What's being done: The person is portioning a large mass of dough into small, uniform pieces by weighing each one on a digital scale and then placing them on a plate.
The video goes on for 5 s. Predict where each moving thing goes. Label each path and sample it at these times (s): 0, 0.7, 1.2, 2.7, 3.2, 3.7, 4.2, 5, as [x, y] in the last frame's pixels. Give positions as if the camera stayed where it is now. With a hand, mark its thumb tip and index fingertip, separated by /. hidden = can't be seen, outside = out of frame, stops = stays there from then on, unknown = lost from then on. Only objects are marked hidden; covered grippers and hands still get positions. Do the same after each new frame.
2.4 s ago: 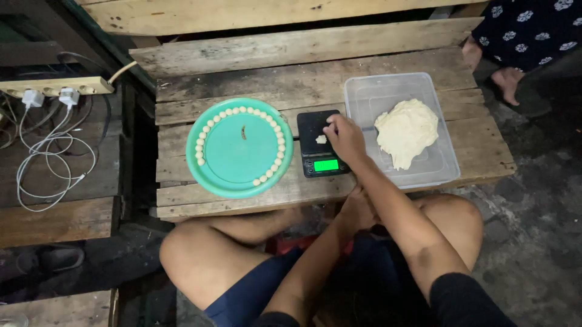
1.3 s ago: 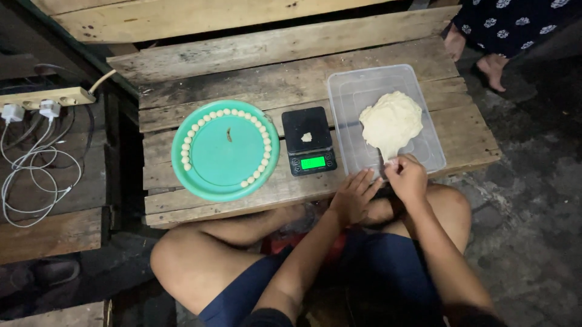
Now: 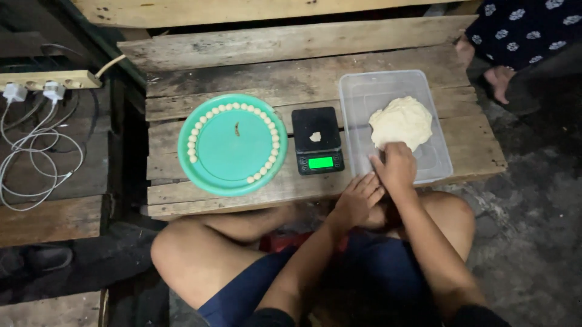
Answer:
left hand: [378, 206]/[384, 189] [381, 220]/[389, 184] [377, 210]/[389, 185] [319, 139]/[320, 128] [306, 190]/[301, 195] [285, 205]/[284, 206] [284, 204]/[280, 205] [280, 202]/[282, 198]
right hand: [372, 158]/[384, 151] [392, 167]/[397, 166] [396, 175]/[395, 176] [373, 191]/[395, 171] [388, 172]/[404, 162] [401, 167]/[406, 164] [386, 166]/[391, 160] [378, 172]/[384, 171]

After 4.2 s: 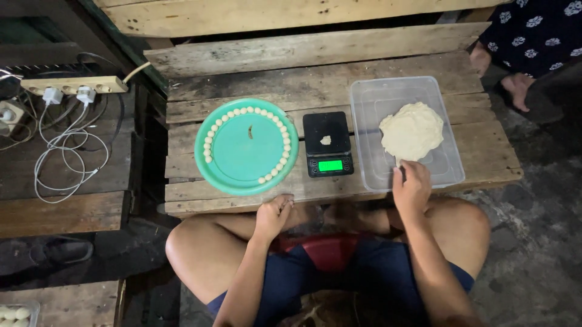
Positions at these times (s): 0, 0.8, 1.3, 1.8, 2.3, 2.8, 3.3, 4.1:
left hand: [293, 202]/[289, 203] [289, 200]/[291, 196] [289, 200]/[291, 198] [289, 200]/[290, 199] [289, 200]/[291, 197] [309, 203]/[316, 205] [319, 218]/[322, 220] [322, 219]/[322, 221]
right hand: [395, 167]/[400, 162] [388, 174]/[394, 173] [344, 144]/[344, 138] [324, 144]/[326, 141] [332, 126]/[332, 125] [314, 200]/[315, 200] [321, 221]/[317, 212] [323, 218]/[325, 218]

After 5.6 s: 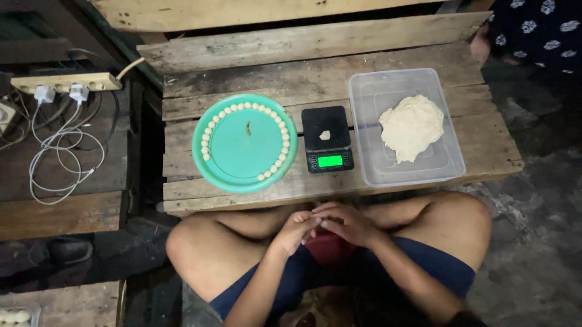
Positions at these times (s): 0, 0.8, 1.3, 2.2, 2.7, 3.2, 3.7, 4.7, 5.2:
small dough piece: [325, 135] [325, 135] [323, 136] [300, 220] [324, 229] [357, 241] [356, 240] [356, 237] [336, 241]
left hand: [321, 220]/[322, 222] [317, 211]/[319, 207] [318, 212]/[318, 208] [294, 198]/[311, 194] [318, 208]/[329, 197] [343, 227]/[354, 199] [347, 248]/[351, 211] [357, 234]/[358, 207] [342, 216]/[362, 210]
right hand: [320, 222]/[315, 218] [398, 150]/[406, 144] [323, 141]/[329, 132] [301, 208]/[297, 193] [325, 246]/[337, 201] [352, 230]/[364, 180] [359, 259]/[373, 201] [343, 256]/[369, 222] [340, 269]/[333, 249]

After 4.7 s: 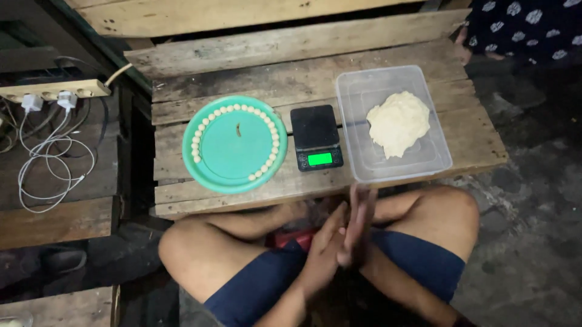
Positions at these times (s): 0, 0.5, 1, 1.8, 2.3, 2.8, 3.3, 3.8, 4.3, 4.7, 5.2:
small dough piece: [342, 232] [326, 238] [315, 241] [273, 204] [245, 181] stops
large dough mass: [398, 123] [398, 123] [398, 123] [398, 123] [398, 123] [398, 123] [398, 123] [395, 123] [402, 112] [394, 125] [381, 126]
clear plastic container: [392, 122] [392, 122] [392, 122] [392, 122] [392, 122] [392, 122] [392, 122] [391, 120] [397, 108] [388, 119] [382, 119]
left hand: [343, 229]/[344, 203] [329, 213]/[348, 206] [303, 225]/[315, 228] [244, 175]/[242, 173] [241, 180]/[245, 172] [274, 186]/[272, 191] [367, 202]/[362, 199] [381, 181]/[374, 176] [384, 182]/[378, 174] [384, 182]/[375, 177] [385, 183]/[375, 179]
right hand: [331, 251]/[354, 216] [330, 265]/[324, 246] [315, 280]/[323, 231] [318, 238]/[325, 207] [318, 232]/[322, 205] [323, 220]/[333, 223] [378, 203]/[376, 206] [406, 84]/[417, 86] [387, 125]/[397, 114] [415, 100]/[429, 104] [392, 111]/[394, 115]

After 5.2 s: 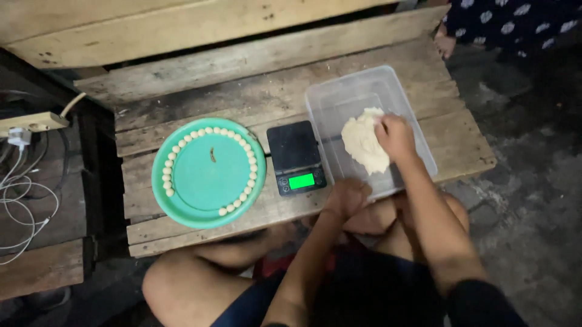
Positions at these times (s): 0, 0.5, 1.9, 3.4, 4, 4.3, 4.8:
large dough mass: [366, 140] [375, 145] [375, 145] [376, 147] [394, 149] [392, 151] [392, 153]
clear plastic container: [366, 134] [375, 135] [381, 138] [379, 131] stops
right hand: [377, 120]/[380, 124] [364, 113]/[372, 109] [389, 148]/[408, 129] [373, 132]/[376, 117] [354, 149]/[356, 147] [373, 171]/[373, 161] [361, 129]/[362, 125]

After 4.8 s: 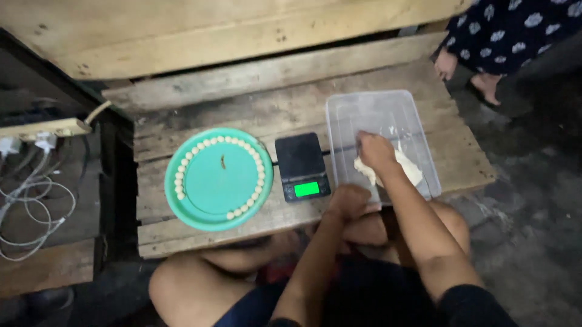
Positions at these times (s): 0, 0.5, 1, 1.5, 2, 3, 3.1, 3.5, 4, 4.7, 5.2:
large dough mass: [391, 168] [394, 169] [389, 170] [385, 169] [377, 163] [381, 164] [381, 167] stops
right hand: [361, 145]/[362, 142] [384, 183]/[384, 174] [386, 197]/[404, 154] [403, 167]/[419, 161] [372, 183]/[391, 145] [393, 162]/[401, 151] [389, 165]/[401, 155] [395, 174]/[409, 175] [406, 164]/[393, 138] [415, 163]/[422, 147] [406, 151]/[406, 146]

